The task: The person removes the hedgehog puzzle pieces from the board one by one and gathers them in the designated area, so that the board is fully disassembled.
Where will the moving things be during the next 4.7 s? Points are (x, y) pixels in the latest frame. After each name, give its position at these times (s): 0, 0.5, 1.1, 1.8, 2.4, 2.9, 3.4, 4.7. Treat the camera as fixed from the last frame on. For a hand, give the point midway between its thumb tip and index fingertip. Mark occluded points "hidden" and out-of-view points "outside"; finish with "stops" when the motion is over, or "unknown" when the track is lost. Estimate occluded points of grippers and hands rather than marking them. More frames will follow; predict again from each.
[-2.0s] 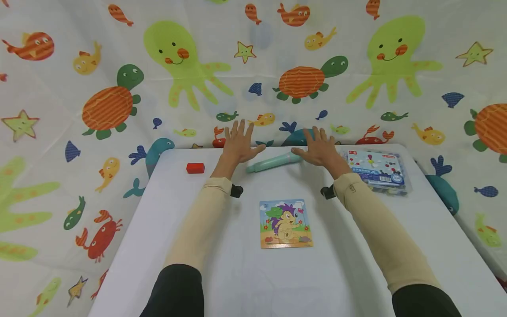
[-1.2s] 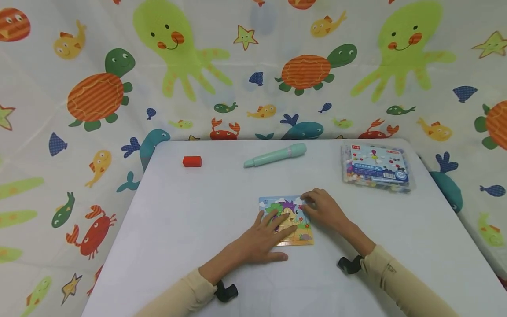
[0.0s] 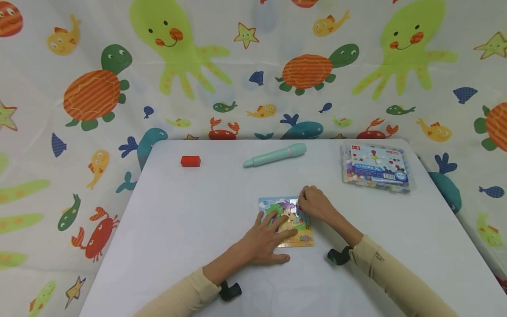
puzzle piece with pink butterfly: (296, 207) (296, 207) (299, 207) (340, 203) (351, 205) stops
puzzle piece with purple head spikes: (284, 206) (284, 206) (284, 206) (284, 206) (284, 206) (284, 206) (284, 207) (331, 204)
right hand: (298, 199) (297, 200) (297, 201) (340, 196) (351, 201) (326, 196) (288, 208) (339, 203)

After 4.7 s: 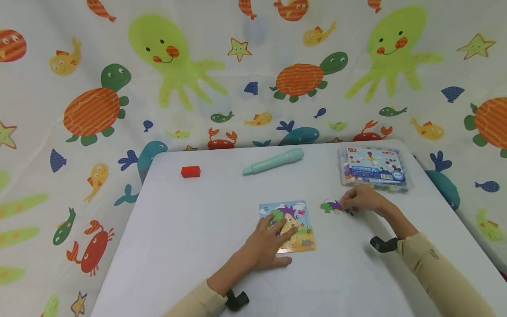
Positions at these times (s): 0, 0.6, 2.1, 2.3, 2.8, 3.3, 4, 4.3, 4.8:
puzzle piece with sky and treetop: (270, 212) (270, 212) (270, 216) (270, 217) (276, 214) (321, 212) stops
right hand: (338, 206) (337, 208) (274, 215) (272, 213) (281, 206) (323, 206) (317, 206) (317, 207) (298, 224)

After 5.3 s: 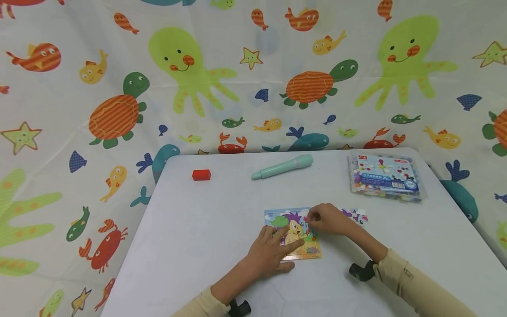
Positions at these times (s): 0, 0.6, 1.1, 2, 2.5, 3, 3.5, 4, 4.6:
puzzle piece with snout and flower: (306, 229) (326, 224) (366, 238) stops
puzzle piece with hedgehog body: (292, 233) (292, 233) (292, 233) (292, 233) (292, 233) (291, 234) (291, 233) (294, 233) (349, 236)
right hand: (305, 226) (332, 223) (370, 234) (368, 233) (328, 227) (292, 231) (293, 229) (297, 227) (350, 230)

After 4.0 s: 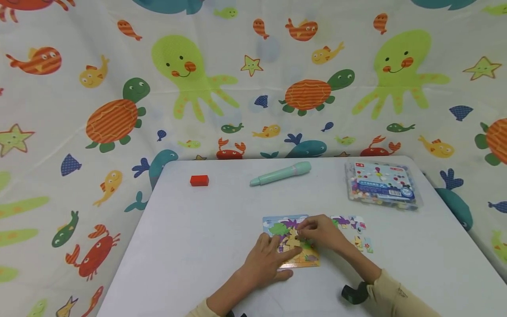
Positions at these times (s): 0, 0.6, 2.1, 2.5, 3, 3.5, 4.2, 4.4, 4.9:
puzzle piece with hedgehog body: (293, 239) (348, 242) stops
puzzle piece with spikes and flower: hidden hidden hidden hidden (275, 242) (277, 241) (297, 235) (323, 239) (326, 242)
right hand: (296, 233) (348, 236) (346, 238) (333, 235) (281, 243) (282, 242) (304, 235) (326, 239) (331, 242)

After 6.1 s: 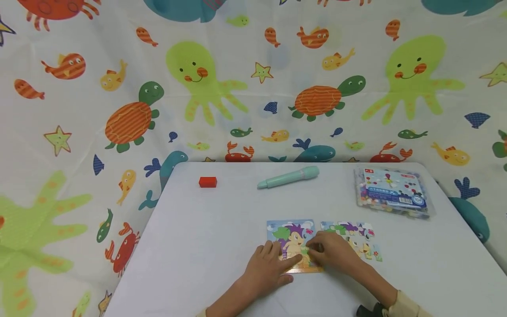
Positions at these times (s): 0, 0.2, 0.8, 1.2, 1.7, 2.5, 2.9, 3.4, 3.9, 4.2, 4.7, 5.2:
puzzle piece with sand and rock: (311, 262) (312, 261) (311, 257) (351, 264) (380, 278) stops
puzzle piece with hedgehog feet: hidden hidden hidden hidden hidden hidden (296, 263) (295, 263) (297, 262) (297, 260) (341, 267) (358, 277)
left hand: (294, 269) (294, 269) (295, 270) (295, 270) (295, 269) (295, 270) (293, 270) (283, 271) stops
right hand: (304, 251) (305, 250) (306, 250) (346, 254) (374, 268) (367, 265) (306, 261) (301, 265) (301, 264) (301, 262) (346, 267) (364, 276)

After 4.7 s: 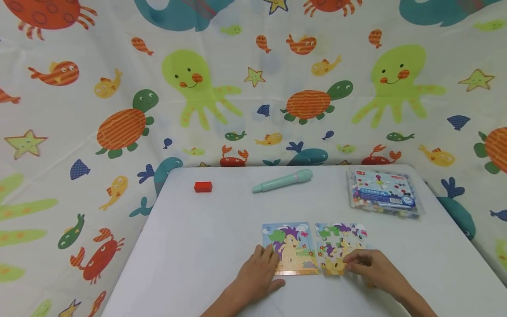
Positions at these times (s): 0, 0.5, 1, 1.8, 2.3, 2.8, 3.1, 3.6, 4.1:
puzzle piece with hedgehog feet: (335, 266) (352, 276) stops
puzzle piece with sand and red fruit: hidden hidden hidden hidden hidden (275, 264) (276, 263) (277, 260) (327, 269)
left hand: (277, 272) (278, 272) (277, 272) (277, 273) (275, 276) (270, 268) (267, 271) (269, 266) (268, 265)
right hand: (340, 266) (358, 275) (358, 278) (356, 282) (324, 262) (277, 259) (276, 260) (282, 259) (331, 265)

